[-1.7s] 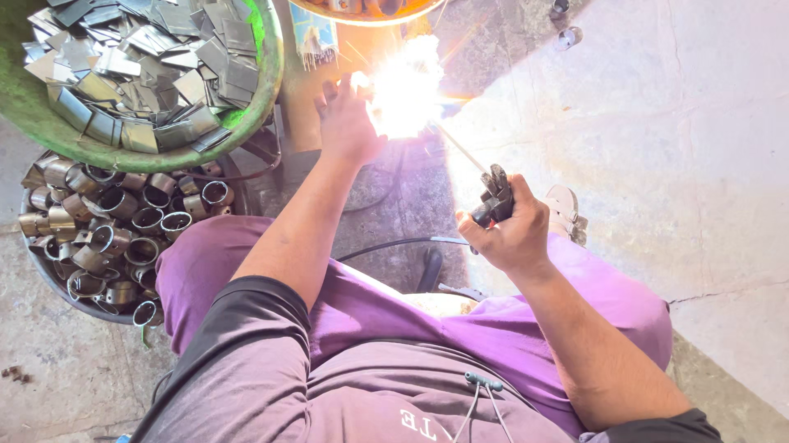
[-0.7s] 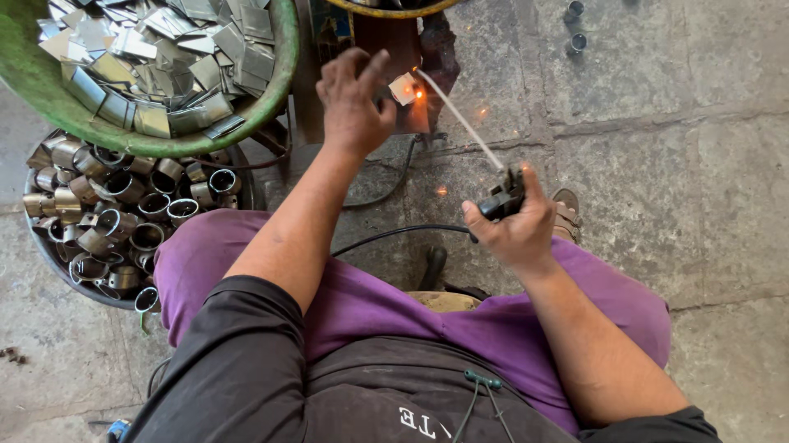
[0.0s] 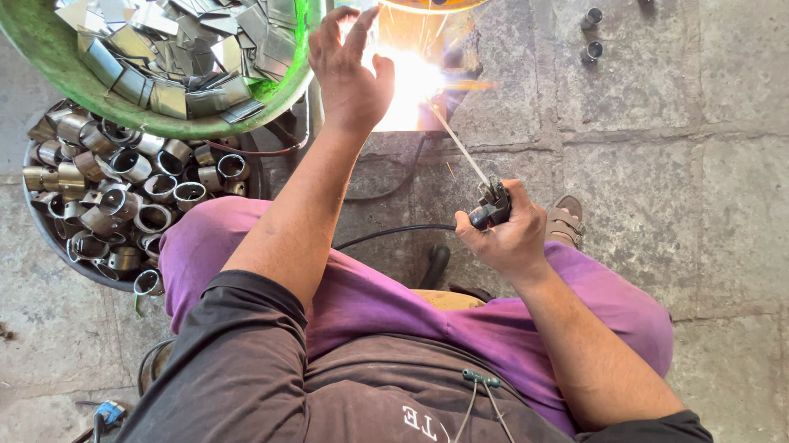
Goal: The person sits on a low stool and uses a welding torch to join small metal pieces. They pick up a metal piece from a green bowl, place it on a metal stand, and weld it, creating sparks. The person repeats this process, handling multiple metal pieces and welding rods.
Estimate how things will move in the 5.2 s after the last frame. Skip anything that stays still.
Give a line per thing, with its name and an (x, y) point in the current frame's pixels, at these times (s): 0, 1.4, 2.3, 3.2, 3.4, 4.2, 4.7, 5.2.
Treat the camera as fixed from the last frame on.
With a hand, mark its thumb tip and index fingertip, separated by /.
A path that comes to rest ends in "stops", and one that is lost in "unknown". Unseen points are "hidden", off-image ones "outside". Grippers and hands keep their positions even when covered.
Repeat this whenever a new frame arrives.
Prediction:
electrode holder with welding rod: (492, 209) (597, 198) (623, 189) (586, 189) (580, 190) (572, 193) (566, 194) (557, 199)
short steel tube ring: hidden hidden hidden (412, 89) (418, 105) stops
left hand: (376, 60)/(374, 9) (425, 103)/(448, 60) outside (410, 85)/(400, 72) (400, 83)/(387, 58) (214, 74)/(241, 68) (239, 23)/(237, 22) (281, 42)/outside
right hand: (458, 214)/(489, 198) (588, 179)/(605, 174) (626, 170)/(637, 163) (577, 168)/(593, 167) (569, 166)/(585, 168) (557, 173)/(578, 171) (551, 175)/(574, 169) (541, 183)/(564, 175)

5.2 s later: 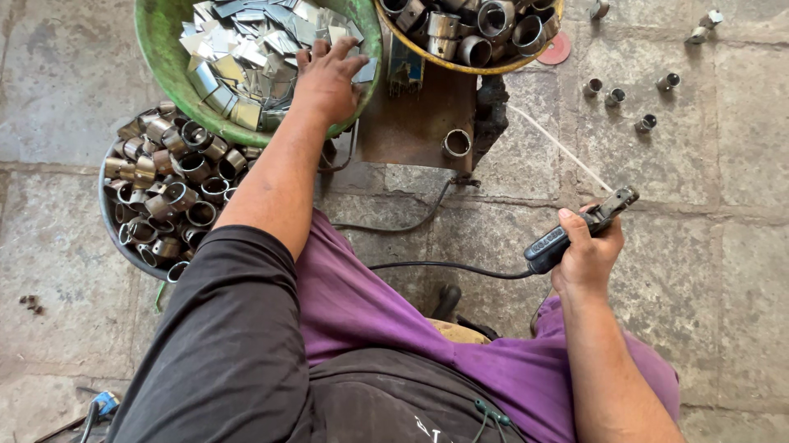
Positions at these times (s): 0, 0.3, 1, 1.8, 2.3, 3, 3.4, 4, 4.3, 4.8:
electrode holder with welding rod: (581, 230) (575, 233) (573, 232) (572, 229) (566, 230) (561, 233) (566, 236) (551, 241) (550, 239) (557, 238)
left hand: (356, 91)/(365, 59) (361, 87)/(378, 58) (360, 91)/(374, 70) (459, 161)/(460, 134) (454, 163)/(454, 132) (455, 161)/(462, 138) (457, 163)/(456, 152) (459, 164)/(456, 155) (459, 165)/(457, 155) (461, 175)/(452, 157)
right hand: (566, 214)/(587, 209) (561, 217)/(581, 214) (557, 218)/(576, 216) (548, 217)/(572, 213) (537, 222)/(565, 224) (527, 227)/(560, 223) (532, 231)/(563, 227) (519, 243)/(551, 234) (518, 241)/(549, 231) (525, 242)/(555, 236)

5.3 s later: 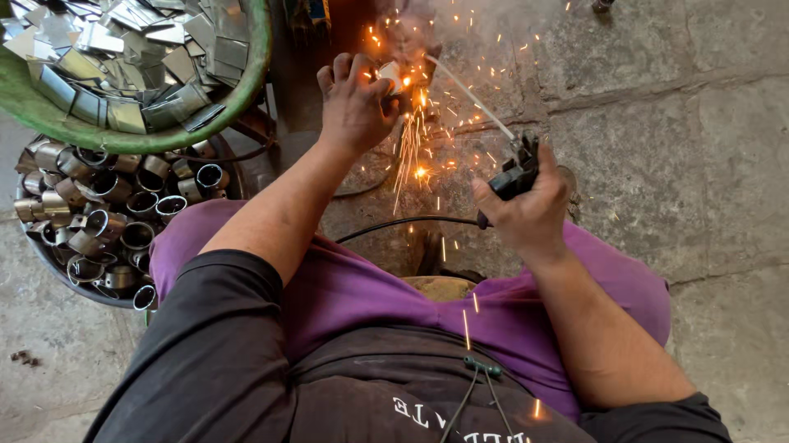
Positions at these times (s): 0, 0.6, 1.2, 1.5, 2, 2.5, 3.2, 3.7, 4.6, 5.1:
electrode holder with welding rod: (514, 176) (484, 191) (478, 191) (479, 191) (558, 161) (583, 165) (612, 151) (598, 150) (585, 154) (549, 154)
short steel tube ring: (390, 82) (390, 82) (389, 82) (389, 83) (389, 83) (393, 81) (757, 61) stops
short steel tube ring: hidden hidden hidden hidden hidden hidden outside outside (376, 21) (376, 63)
left hand: (392, 106)/(386, 94) (323, 47)/(330, 6) (325, 38)/outside (328, 37)/outside (393, 93)/(396, 29) (400, 95)/(406, 33) outside outside (380, 43)/outside (368, 57)/(365, 42)
right hand: (475, 180)/(507, 168) (448, 200)/(482, 182) (444, 201)/(477, 187) (446, 200)/(478, 186) (533, 152)/(560, 139) (566, 151)/(587, 139) (609, 130)/(623, 124) (591, 127)/(606, 124) (573, 135)/(588, 129) (531, 138)/(556, 133)

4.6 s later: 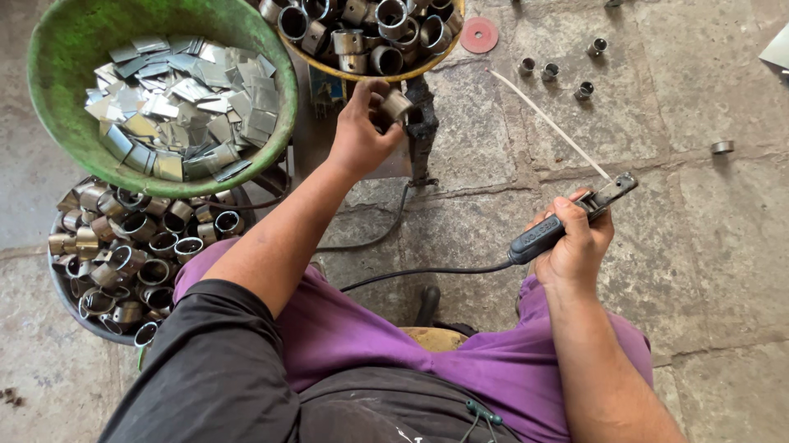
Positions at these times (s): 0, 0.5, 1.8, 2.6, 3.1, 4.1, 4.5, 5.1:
electrode holder with welding rod: (573, 218) (543, 218) (518, 219) (508, 221) (490, 228) (493, 227) (484, 231) (470, 236)
short steel tube ring: (394, 107) (389, 141) stops
left hand: (396, 123)/(385, 88) (386, 134)/(383, 122) (392, 152)/(384, 130) (391, 159)/(386, 145) (391, 154)/(386, 147) (395, 162)/(386, 143) (377, 144)/(376, 120) (349, 102)/(338, 82)
right hand: (561, 201)/(575, 197) (526, 203)/(548, 200) (496, 211)/(520, 205) (478, 219)/(507, 214) (457, 232)/(488, 223) (461, 228)/(491, 219) (452, 235)/(481, 221) (441, 244)/(466, 231)

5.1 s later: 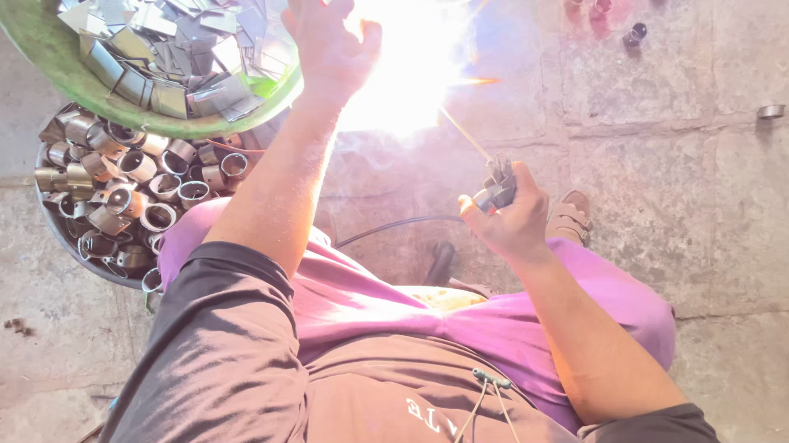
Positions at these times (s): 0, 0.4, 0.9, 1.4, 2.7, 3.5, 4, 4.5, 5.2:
electrode holder with welding rod: (496, 192) (495, 191) (504, 189) (572, 177) (624, 194) (590, 195) (576, 198) (557, 195) (555, 200)
short steel tube ring: (421, 80) (421, 80) (421, 80) (424, 82) (584, 29) stops
small square metal plate: (423, 75) (423, 75) (423, 75) (424, 78) (585, 26) stops
short steel tube ring: hidden hidden hidden hidden outside (420, 93) stops
small square metal plate: hidden hidden hidden hidden hidden hidden hidden (387, 64) (417, 92)
left hand: (369, 23)/outside (357, 25)/outside (370, 20)/outside (414, 104)/(437, 34) outside (377, 91)/(383, 77) (242, 30)/(263, 9) (383, 90)/(374, 49) (415, 109)/(410, 74)
right hand: (463, 199)/(492, 186) (463, 199)/(495, 188) (470, 192)/(498, 180) (550, 164)/(580, 156) (620, 172)/(632, 171) (578, 172)/(594, 176) (560, 180)/(584, 174) (534, 183)/(561, 178) (524, 192)/(551, 185)

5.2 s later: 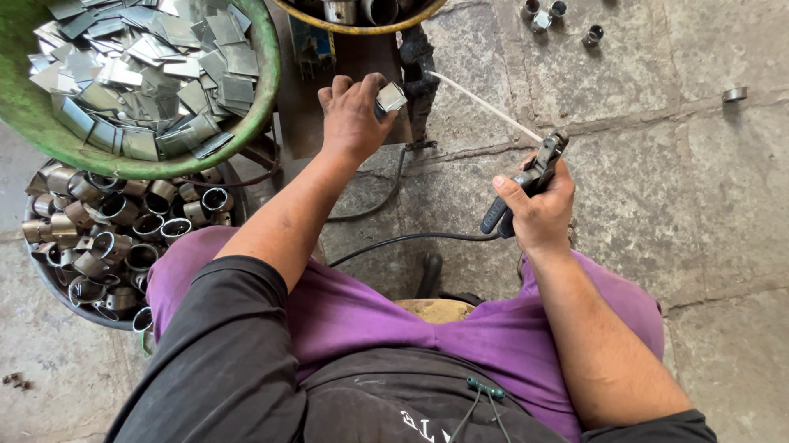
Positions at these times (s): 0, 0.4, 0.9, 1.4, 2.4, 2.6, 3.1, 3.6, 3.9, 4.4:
electrode holder with welding rod: (528, 183) (516, 185) (496, 189) (490, 190) (489, 192) (490, 192) (493, 189) (497, 184) (481, 194) (476, 196)
left hand: (392, 114)/(383, 81) (392, 110)/(381, 78) (392, 108)/(382, 102) (391, 108)/(383, 100) (398, 116)/(385, 100) (397, 116)/(386, 102) (397, 111)/(390, 97) (393, 116)/(390, 97) (367, 75)/(369, 45) unknown
right hand: (498, 179)/(524, 170) (484, 184)/(514, 178) (462, 195)/(495, 181) (455, 196)/(490, 183) (455, 197)/(490, 185) (457, 197)/(489, 187) (461, 197)/(492, 187) (464, 188)/(496, 174) (448, 198)/(480, 184) (444, 202)/(474, 191)

